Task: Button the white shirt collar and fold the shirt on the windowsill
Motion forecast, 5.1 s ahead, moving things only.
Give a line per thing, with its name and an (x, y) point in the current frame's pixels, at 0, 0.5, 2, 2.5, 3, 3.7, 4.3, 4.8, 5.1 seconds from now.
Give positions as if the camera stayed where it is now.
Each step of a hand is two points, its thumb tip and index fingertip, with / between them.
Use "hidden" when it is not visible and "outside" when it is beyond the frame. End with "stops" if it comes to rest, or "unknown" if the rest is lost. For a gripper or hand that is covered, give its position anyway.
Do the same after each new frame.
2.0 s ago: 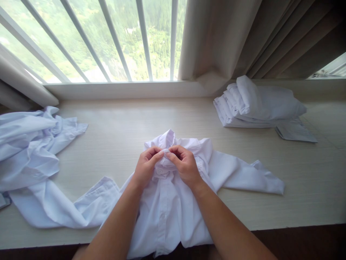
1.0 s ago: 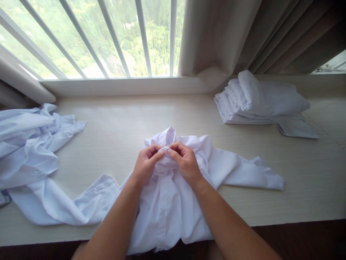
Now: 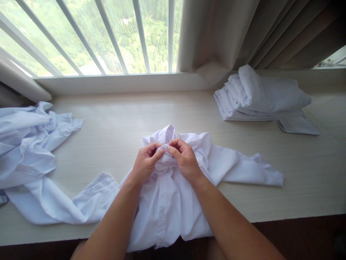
white button-up shirt: (168, 193) (167, 192) (165, 190) (164, 192) (166, 195) (162, 214) hidden hidden hidden
left hand: (167, 149)/(165, 152) (164, 147)/(163, 150) (147, 147)/(146, 133) (140, 141)/(142, 144) (142, 144)/(143, 145) (115, 145)/(118, 148) unknown
right hand: (167, 146)/(169, 148) (168, 146)/(170, 145) (181, 143)/(180, 132) (183, 139)/(181, 142) (188, 139)/(182, 135) (189, 149)/(187, 142) unknown

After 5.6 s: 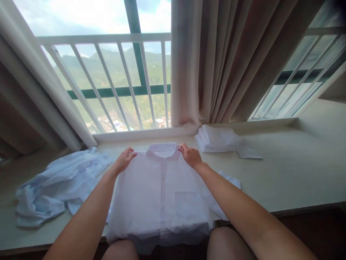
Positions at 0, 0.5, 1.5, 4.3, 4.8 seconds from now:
left hand: (137, 153)/(135, 154) (154, 169)/(152, 161) (145, 167)/(146, 161) (115, 181)/(114, 175) (132, 186)/(130, 177)
right hand: (180, 150)/(181, 149) (170, 173)/(171, 164) (180, 169)/(178, 162) (225, 170)/(223, 161) (278, 167)/(275, 168)

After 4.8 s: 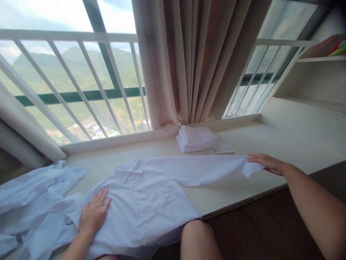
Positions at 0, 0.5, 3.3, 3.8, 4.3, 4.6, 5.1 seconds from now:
white button-up shirt: (139, 206) (142, 205) hidden (135, 215) (144, 209) (150, 206) (152, 203)
left hand: (109, 200)/(108, 189) (108, 199)/(107, 189) (99, 203)/(107, 196) (106, 194)/(107, 194) (107, 199)/(107, 195) (115, 196)/(110, 187) (131, 202)/(127, 190)
right hand: (245, 161)/(242, 161) (250, 172)/(250, 173) unknown

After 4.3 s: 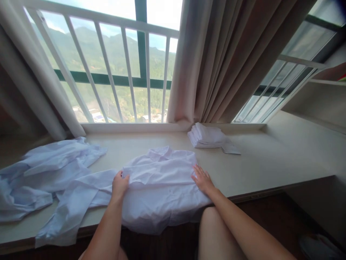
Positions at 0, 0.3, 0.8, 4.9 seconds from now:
white button-up shirt: (161, 188) (166, 186) (166, 185) (189, 190)
left hand: (129, 174)/(127, 172) (135, 173)/(130, 165) (149, 180)/(145, 170) (170, 132)/(169, 125)
right hand: (193, 175)/(193, 167) (198, 170)/(198, 162) (188, 161)/(193, 155) (198, 181)/(197, 172)

